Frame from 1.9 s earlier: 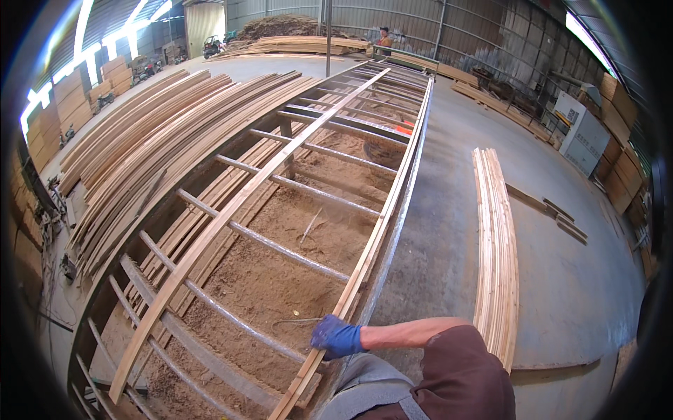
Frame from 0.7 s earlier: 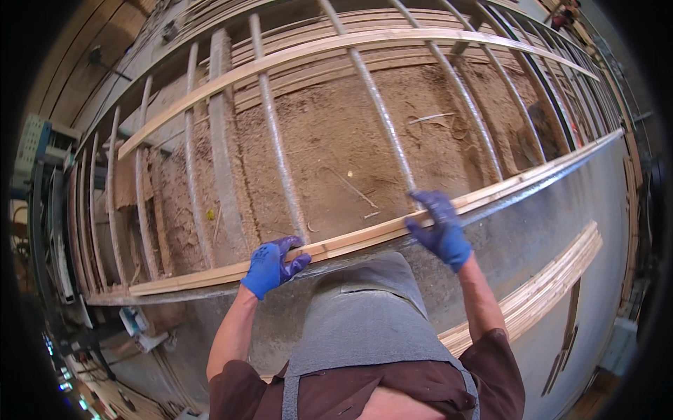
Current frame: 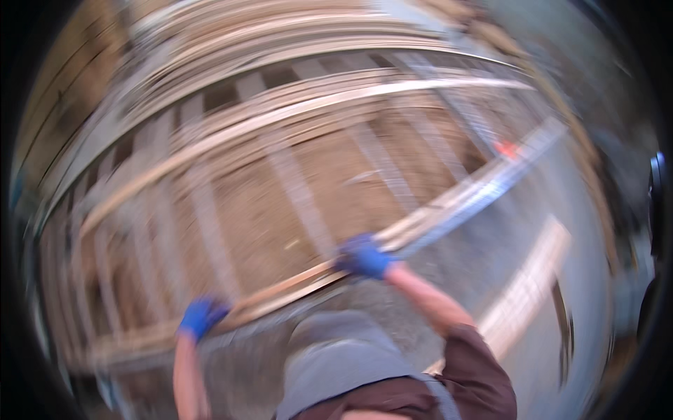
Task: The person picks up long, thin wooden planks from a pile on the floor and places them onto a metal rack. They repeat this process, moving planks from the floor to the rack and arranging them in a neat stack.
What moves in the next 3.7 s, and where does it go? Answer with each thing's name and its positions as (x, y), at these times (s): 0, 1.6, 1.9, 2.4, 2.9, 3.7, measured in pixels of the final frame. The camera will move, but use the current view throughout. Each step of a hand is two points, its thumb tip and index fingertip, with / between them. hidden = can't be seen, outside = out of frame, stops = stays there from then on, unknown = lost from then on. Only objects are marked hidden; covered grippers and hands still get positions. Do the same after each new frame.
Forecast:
narrow wooden strips: (387, 239) (512, 142) (509, 133) (422, 152) stops
left hand: (232, 309)/(225, 313) (480, 165)/(470, 151) (481, 157)/(474, 148) (496, 144)/(490, 132) (524, 126)/(521, 117) (521, 121)/(517, 117)
right hand: (340, 264)/(349, 262) (476, 307)/(472, 310) (496, 292)/(495, 293) (529, 216)/(526, 218) (535, 232)/(532, 233) (543, 175)/(541, 177)

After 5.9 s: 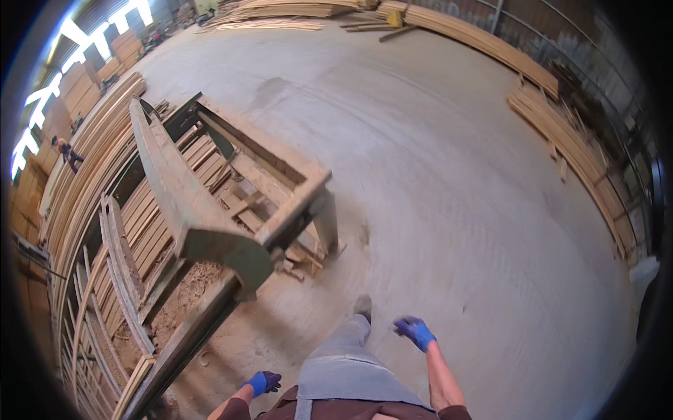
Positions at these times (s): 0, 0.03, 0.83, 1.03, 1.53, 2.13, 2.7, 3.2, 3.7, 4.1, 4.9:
left hand: (280, 376)/(281, 380) (286, 369)/(287, 374) (386, 246)/(391, 252) (377, 211)/(380, 216) (323, 157)/(324, 161) (265, 104)/(268, 108) (227, 81)/(229, 82) (196, 80)/(198, 81) (189, 75)/(191, 76) (173, 79)/(174, 79) (160, 82)/(161, 82)
right hand: (398, 323)/(396, 322) (408, 316)/(406, 316) (403, 129)/(402, 132) (356, 101)/(355, 105) (357, 96)/(358, 100) (294, 71)/(294, 75) (260, 64)/(261, 67) (230, 59)/(230, 61) (205, 58)/(206, 60) (196, 62)/(197, 63) (165, 69)/(166, 70)

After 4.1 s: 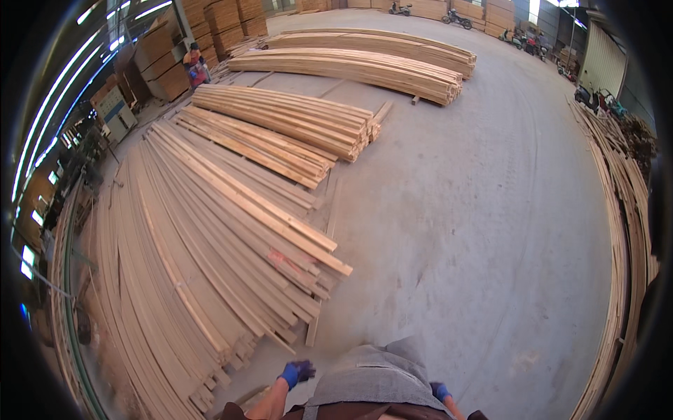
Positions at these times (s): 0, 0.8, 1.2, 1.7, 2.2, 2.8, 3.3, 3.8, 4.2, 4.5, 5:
left hand: (306, 365)/(309, 364) (366, 238)/(368, 241) (353, 125)/(355, 130) (354, 112)/(359, 119) (364, 107)/(369, 115) (364, 116)/(373, 122) (366, 117)/(374, 122) stops
right hand: (423, 386)/(421, 385) (451, 183)/(448, 188) (449, 164)/(448, 167) (400, 107)/(399, 113) (379, 113)/(379, 117) (375, 120)/(374, 124) (375, 121)/(373, 124) (376, 123)/(375, 126) (376, 131)/(376, 132) stops

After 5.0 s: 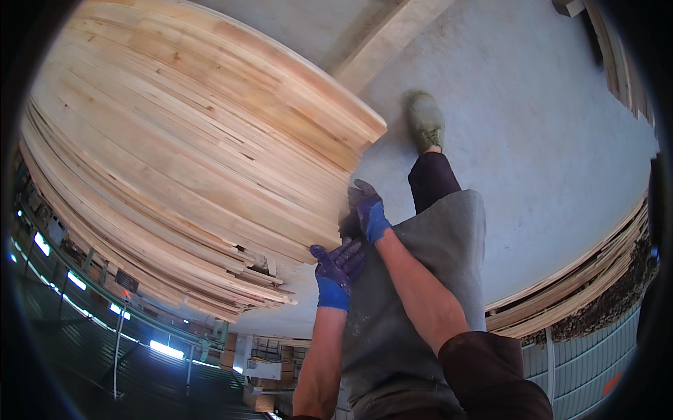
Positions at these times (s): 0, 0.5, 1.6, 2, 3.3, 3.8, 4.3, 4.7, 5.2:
bundle of long pale wooden planks: (200, 136) (203, 129) (188, 91) (172, 76) (158, 117) (134, 162) hidden hidden hidden
left hand: (313, 244)/(348, 239) (320, 245)/(353, 239) (324, 213)/(339, 202) (326, 214)/(334, 205) (333, 248)/(349, 236) (339, 295)/(371, 282) (376, 338)/(403, 303) (449, 329)/(472, 305) (478, 355)/(493, 327)
right hand: (352, 192)/(355, 183) (350, 187)/(351, 182) (332, 149)/(337, 149) (322, 134)/(330, 140) (410, 222)/(417, 230) (406, 271)/(402, 266) outside/(530, 402) unknown

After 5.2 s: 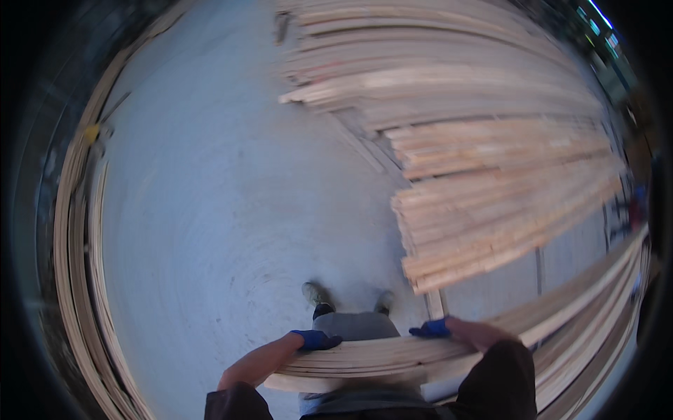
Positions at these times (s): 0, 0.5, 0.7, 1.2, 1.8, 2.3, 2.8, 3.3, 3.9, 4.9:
bundle of long pale wooden planks: (515, 328) (331, 288) (280, 238) (198, 156) (163, 117) (157, 92) (160, 69) (171, 48) (175, 28) (191, 7)
left hand: (341, 340)/(326, 343) (131, 235)/(142, 231) (136, 256)/(146, 258) (169, 299)/(174, 297) (110, 184)/(112, 186) (108, 152)/(109, 152) (117, 116)/(119, 116) (128, 72)/(130, 74) (140, 64)/(141, 63) (164, 29)/(165, 30)
right hand: (410, 334)/(421, 340) (328, 269)/(348, 275) (280, 228)/(300, 235) (197, 153)/(211, 158) (163, 115)/(171, 119) (156, 89)/(161, 93) (159, 67)/(163, 70) (170, 46)/(172, 49) (173, 28)/(175, 29) (191, 5)/(193, 8)

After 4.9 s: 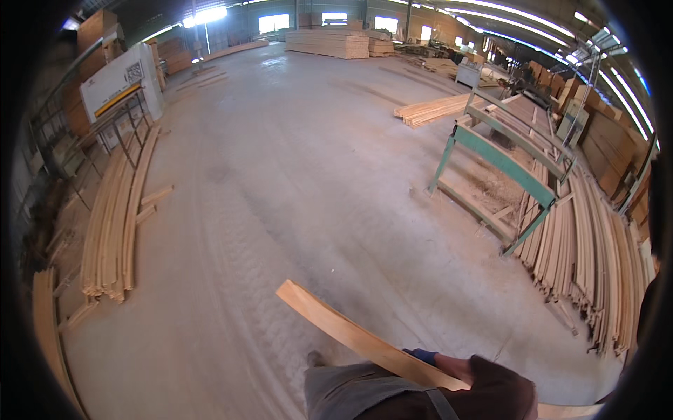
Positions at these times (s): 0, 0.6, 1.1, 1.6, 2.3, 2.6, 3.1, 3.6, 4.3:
bundle of long pale wooden planks: (394, 359) (339, 259) (332, 197) (344, 145) (370, 116) (383, 111) (402, 100) (423, 98) (443, 96)
left hand: outside (196, 282)/(202, 287) (213, 193)/(216, 200) (254, 158)/(258, 164) (309, 91)/(309, 96) (321, 104)/(322, 108) (354, 86)/(354, 89) (374, 89)/(374, 91) (407, 84)/(406, 86)
right hand: (400, 356)/(400, 358) (326, 235)/(331, 248) (329, 177)/(332, 191) (347, 138)/(344, 146) (372, 110)/(372, 117) (386, 107)/(384, 113) (404, 98)/(404, 102) (424, 98)/(422, 101) (443, 95)/(441, 98)

